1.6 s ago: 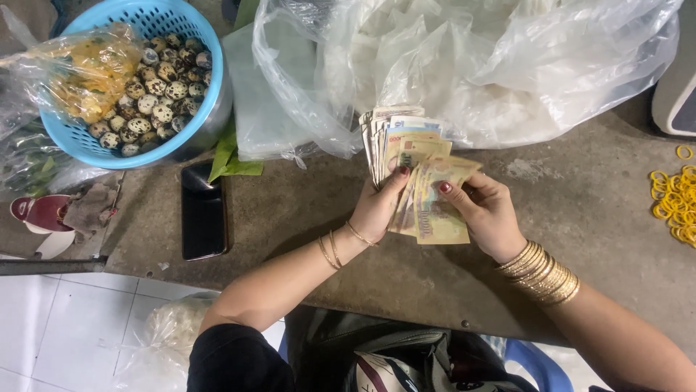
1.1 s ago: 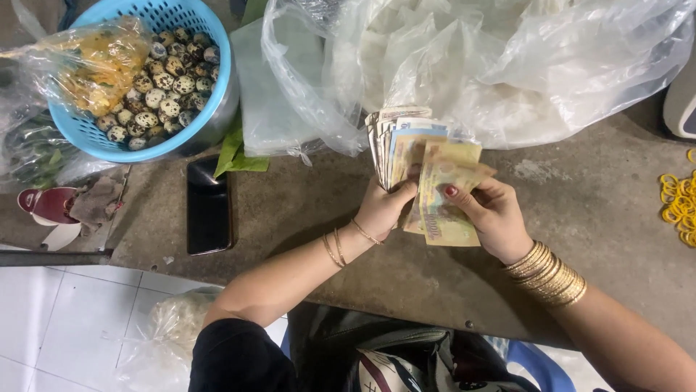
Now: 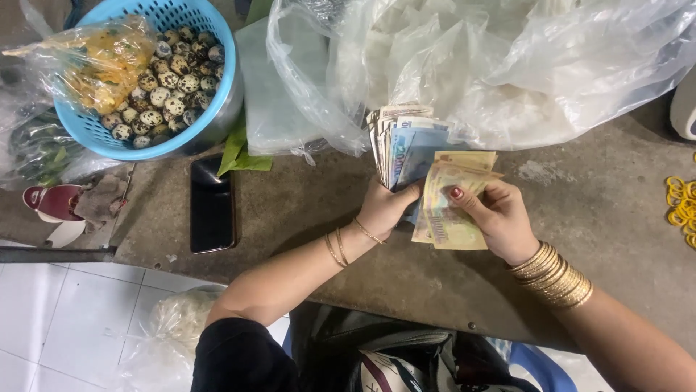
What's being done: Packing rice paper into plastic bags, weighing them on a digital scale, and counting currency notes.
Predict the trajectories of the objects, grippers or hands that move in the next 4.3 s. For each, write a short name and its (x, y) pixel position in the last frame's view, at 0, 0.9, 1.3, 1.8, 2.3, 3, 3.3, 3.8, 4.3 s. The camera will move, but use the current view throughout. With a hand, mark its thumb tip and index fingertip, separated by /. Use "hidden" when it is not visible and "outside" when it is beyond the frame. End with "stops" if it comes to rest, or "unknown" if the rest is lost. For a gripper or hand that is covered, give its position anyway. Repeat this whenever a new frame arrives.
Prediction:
left hand: (438, 178)/(427, 163) (433, 180)/(429, 166) (444, 177)/(433, 160) (435, 172)/(430, 160) (419, 156)/(411, 147) (408, 165)/(406, 162) (436, 177)/(427, 158) (424, 176)/(420, 166) (438, 183)/(429, 163)
right hand: (448, 184)/(452, 194) (445, 181)/(453, 205) (456, 168)/(460, 180) (448, 177)/(455, 200) (445, 174)/(455, 206) (451, 181)/(460, 207) (445, 181)/(455, 201) (444, 180)/(451, 202) (460, 178)/(464, 200)

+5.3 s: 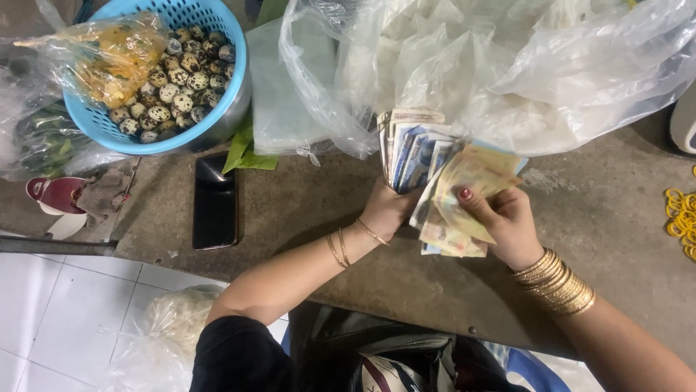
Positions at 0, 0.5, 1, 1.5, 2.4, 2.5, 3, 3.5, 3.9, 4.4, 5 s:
stack of banknotes: (445, 181) (444, 181) (448, 183) (444, 181) (448, 179) (448, 176) (444, 175) (437, 184) (433, 195) (462, 198) (458, 178)
left hand: (446, 181)/(439, 172) (429, 168)/(430, 167) (435, 168)/(435, 175) (432, 171)/(428, 161) (414, 156)/(415, 166) (415, 167)/(411, 167) (420, 179)/(416, 153) (414, 151)/(411, 144) (396, 148)/(393, 168) (420, 179)/(421, 186) (426, 166)/(426, 179)
right hand: (457, 187)/(467, 221) (458, 182)/(469, 216) (451, 180)/(469, 220) (457, 179)/(467, 215) (464, 171)/(472, 207) (471, 173)/(474, 202) (462, 170)/(462, 201) (443, 185)/(446, 207) (442, 197)/(441, 201) (467, 199)/(459, 196) (463, 179)/(477, 172)

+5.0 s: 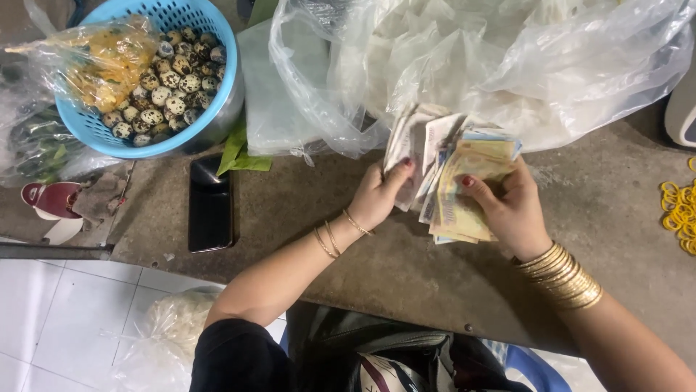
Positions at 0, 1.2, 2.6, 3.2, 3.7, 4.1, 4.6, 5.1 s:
stack of banknotes: (451, 174) (455, 172) (449, 178) (443, 179) (449, 182) (453, 180) (446, 188) (445, 187)
left hand: (419, 164)/(420, 177) (403, 166)/(414, 161) (427, 175)/(422, 171) (433, 174)/(419, 164) (428, 168)/(423, 165) (421, 167)/(417, 170) (442, 186)/(430, 174) (433, 177)/(427, 168)
right hand: (455, 176)/(470, 168) (464, 170)/(466, 166) (461, 173)/(461, 194) (454, 188)/(464, 191) (462, 179)/(476, 216) (464, 170)/(468, 205) (447, 181)/(459, 212) (444, 174)/(459, 213)

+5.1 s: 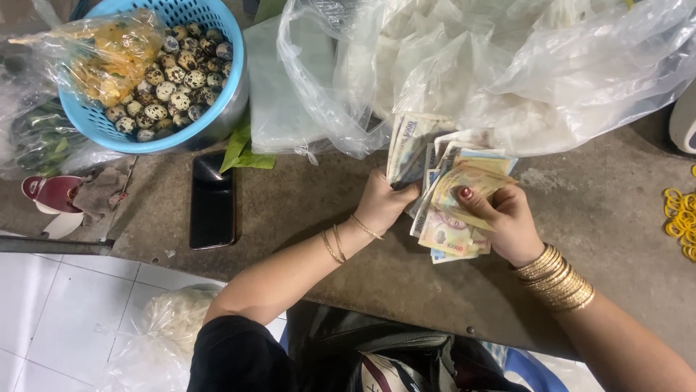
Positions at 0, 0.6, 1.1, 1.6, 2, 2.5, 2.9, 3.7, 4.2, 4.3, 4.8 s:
stack of banknotes: (451, 187) (456, 185) (445, 198) (439, 199) (428, 198) (447, 220) outside outside outside outside outside
left hand: (439, 177)/(433, 169) (433, 171)/(422, 189) (438, 203)/(449, 195) (440, 206)/(437, 174) (427, 181)/(423, 178) (410, 271)/(399, 268) outside outside outside outside outside/(428, 378)
right hand: (450, 175)/(464, 214) (462, 175)/(469, 205) (435, 197)/(449, 170) (446, 227)/(457, 189) (451, 216)/(460, 196) (473, 215)/(472, 212) outside outside outside outside outside

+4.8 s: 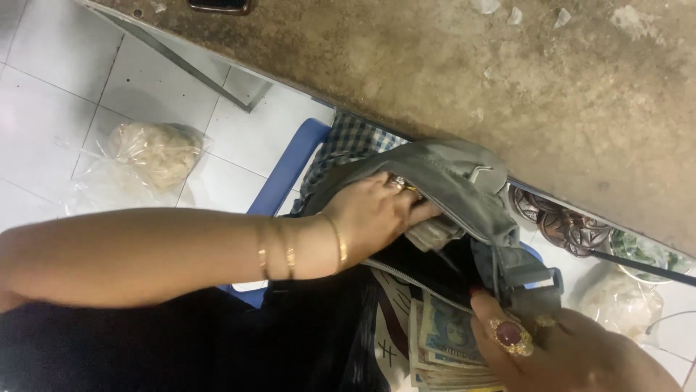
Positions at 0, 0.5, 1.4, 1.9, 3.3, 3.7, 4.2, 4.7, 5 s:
stack of banknotes: (451, 343) (481, 339) (484, 17) (495, 59) (399, 203) hidden hidden hidden hidden
left hand: (394, 219)/(450, 199) (406, 242)/(432, 258) (504, 10)/outside (495, 18)/outside (381, 176)/(350, 175) (412, 206)/(379, 199) (390, 216)/(400, 189) outside outside
right hand: (514, 363)/(481, 318) (520, 338)/(485, 300) (508, 54)/outside (486, 100)/(526, 29) (455, 219)/(450, 211) (395, 190)/(397, 185) (429, 254)/(424, 253) outside outside

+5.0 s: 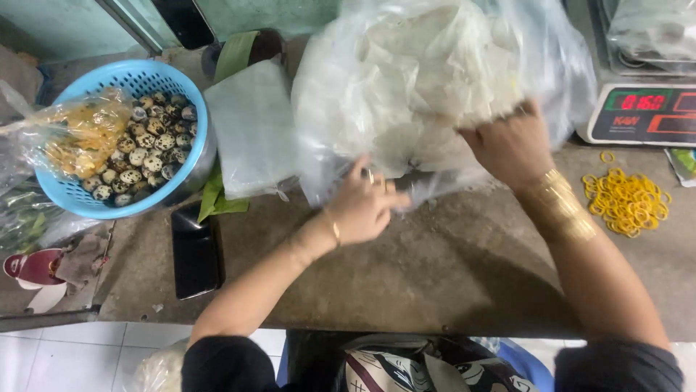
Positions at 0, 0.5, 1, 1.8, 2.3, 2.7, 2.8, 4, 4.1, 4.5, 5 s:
large plastic bag of rice paper: (435, 98) (447, 87) (443, 77) (489, 91) stops
small plastic bag of rice paper: (652, 35) (652, 35) (652, 35) (652, 35) (652, 35) outside outside (625, 206) (595, 188) (667, 219) (631, 212)
yellow rubber band: hidden hidden hidden (619, 154) (648, 168) hidden hidden outside outside (679, 207) hidden
left hand: (387, 202)/(416, 194) (315, 135)/(314, 116) (545, 78)/(551, 64) (609, 141)/(618, 127) (615, 148)/(626, 144) (614, 83)/(609, 82) (624, 72)/(610, 66) (620, 173)/(633, 161) (632, 194)/(650, 173) (680, 206)/(631, 206) (646, 235)/(671, 202)
right hand: (454, 126)/(483, 145) (564, 88)/(554, 91) (444, 172)/(444, 175) (628, 160)/(630, 155) (657, 172)/(654, 190) outside outside outside (622, 224)/outside outside outside

